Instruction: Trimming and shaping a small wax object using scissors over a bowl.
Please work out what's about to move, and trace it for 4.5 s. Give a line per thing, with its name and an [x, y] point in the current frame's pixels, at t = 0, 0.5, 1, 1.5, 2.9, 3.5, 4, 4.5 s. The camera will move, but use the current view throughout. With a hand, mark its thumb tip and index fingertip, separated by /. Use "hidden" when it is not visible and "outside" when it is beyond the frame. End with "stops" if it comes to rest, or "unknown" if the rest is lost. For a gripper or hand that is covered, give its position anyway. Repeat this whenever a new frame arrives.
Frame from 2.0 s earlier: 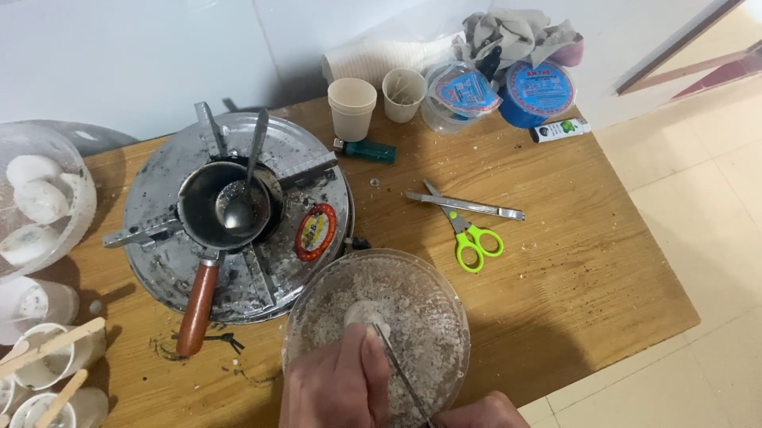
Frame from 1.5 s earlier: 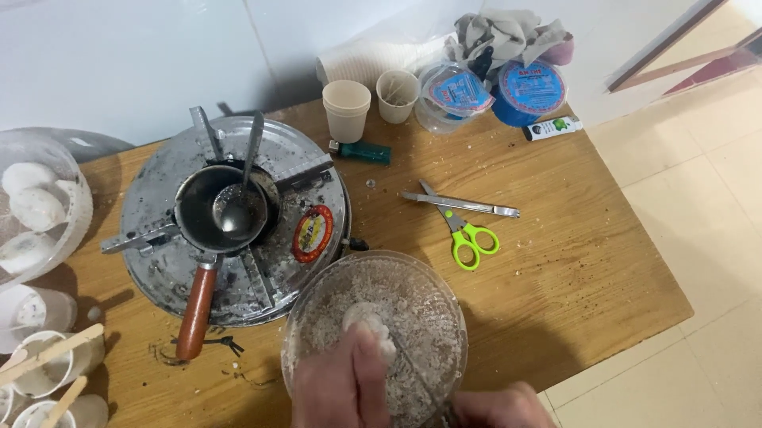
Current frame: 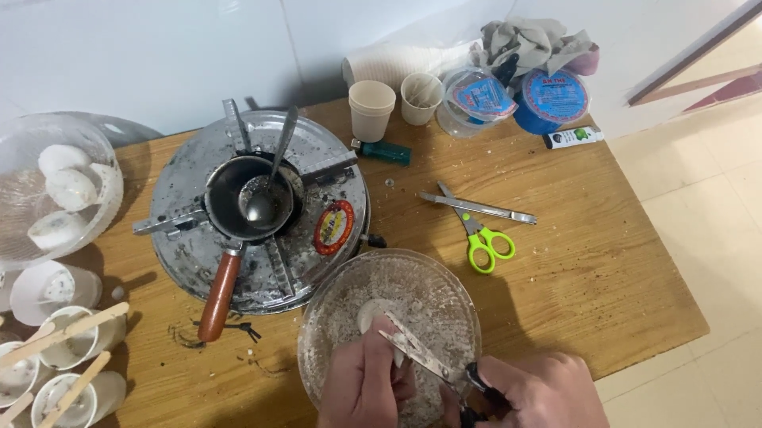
black-handled scissors: [452, 377] [448, 379] [446, 374] [446, 380] [443, 376] [441, 379] [437, 380] [442, 375]
small white wax piece: [399, 350] [404, 347] [395, 341] [403, 342] [386, 336] [392, 338] [391, 337] [383, 330]
left hand: [385, 317]/[391, 383] [388, 319]/[422, 366] [376, 320]/[399, 345] [377, 317]/[396, 348] [368, 312]/[391, 354] [369, 308]/[390, 362] [371, 302]/[393, 365] [366, 306]/[372, 358]
right hand: [451, 392]/[497, 407] [434, 413]/[473, 399] [425, 397]/[484, 404] [423, 405]/[486, 400] [422, 404]/[473, 397] [448, 404]/[482, 393] [430, 411]/[474, 398] [417, 412]/[472, 402]

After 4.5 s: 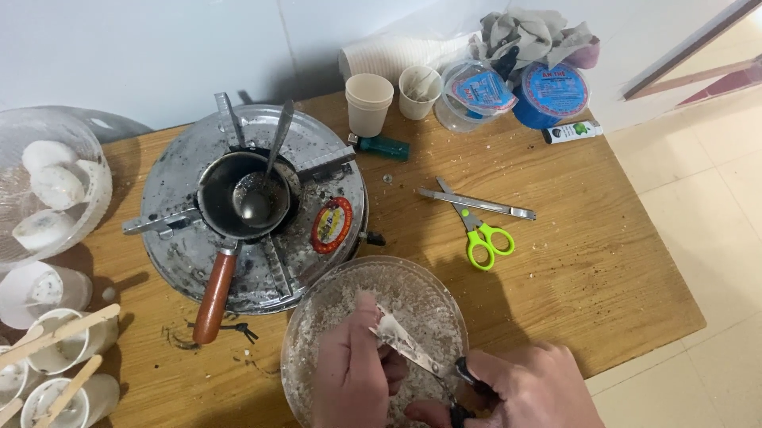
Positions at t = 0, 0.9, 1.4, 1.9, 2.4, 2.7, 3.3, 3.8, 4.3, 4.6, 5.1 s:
black-handled scissors: [443, 373] [445, 376] [437, 376] [436, 378] [446, 378] [448, 374] [471, 362] [472, 355] [475, 356] [475, 355] [454, 368]
small white wax piece: [383, 329] [408, 345] [393, 341] [399, 345] [395, 340] [393, 342] [374, 339] hidden hidden hidden [392, 333]
left hand: [366, 304]/[372, 358] [384, 314]/[407, 355] [369, 308]/[399, 354] [372, 306]/[394, 361] [373, 307]/[369, 366] [374, 307]/[384, 372] [400, 352]/[387, 365] [393, 341]/[392, 342] [386, 354]/[392, 316] [412, 363]/[386, 348] [378, 347]/[411, 342]
right hand: [419, 412]/[473, 400] [452, 394]/[486, 394] [439, 408]/[493, 400] [449, 401]/[493, 398] [425, 410]/[479, 404] [427, 408]/[482, 406] [446, 396]/[515, 402] [451, 385]/[526, 393] [449, 379]/[533, 395] [453, 379]/[532, 393] [432, 382]/[492, 398]

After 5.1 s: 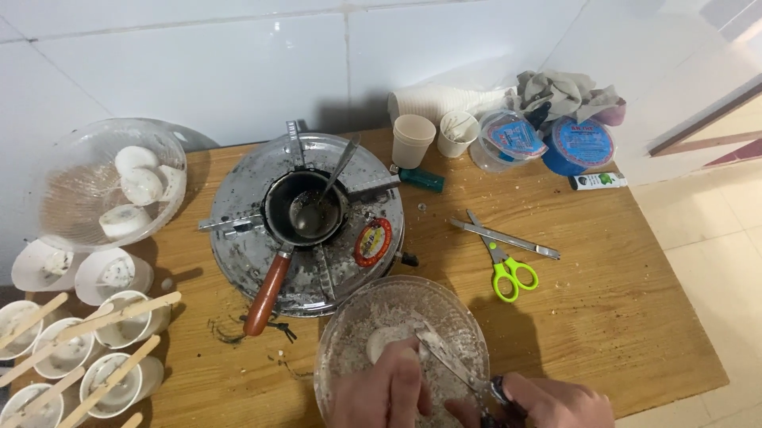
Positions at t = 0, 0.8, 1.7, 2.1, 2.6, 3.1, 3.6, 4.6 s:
black-handled scissors: [476, 390] [460, 387] [459, 399] [457, 394] [466, 399] [466, 403] [461, 394] [466, 398]
left hand: [411, 355]/[438, 358] [424, 362]/[421, 386] [418, 360]/[412, 394] [409, 351]/[407, 377] [404, 349]/[406, 371] [418, 371]/[413, 385] [416, 365]/[415, 379] [427, 368]/[421, 385]
right hand: [454, 401]/[512, 424] [472, 412]/outside [460, 423]/outside [473, 419]/outside [448, 426]/outside outside [460, 426]/outside [480, 422]/outside

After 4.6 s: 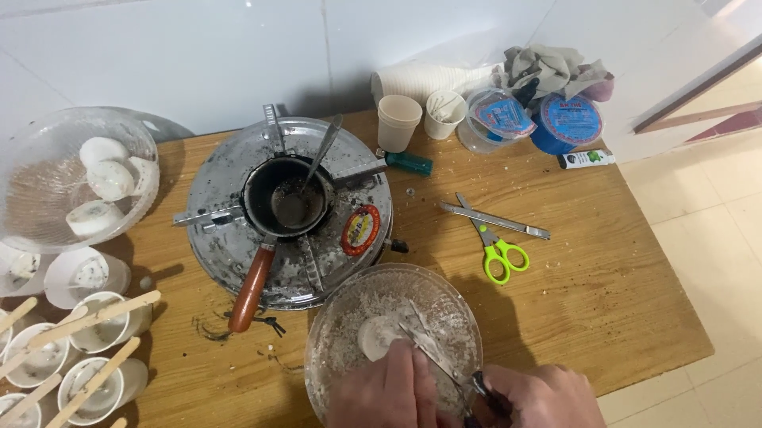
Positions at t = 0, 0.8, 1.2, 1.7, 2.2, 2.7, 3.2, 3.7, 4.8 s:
small white wax piece: [419, 345] hidden hidden hidden hidden hidden hidden hidden [391, 343]
left hand: [419, 356]/[414, 372] [400, 342]/[404, 365] [446, 380]/[415, 396] [413, 354]/[410, 372] [400, 343]/[401, 367] [426, 371]/[419, 409] [403, 349]/[403, 372] [398, 347]/[402, 371] [408, 352]/[402, 379]
right hand: [474, 404]/[509, 417] [457, 412]/outside [444, 418]/[513, 417] [442, 414]/[500, 424] [444, 410]/outside [483, 408]/[516, 417] [432, 412]/[489, 421] [434, 416]/outside [437, 409]/[506, 424]

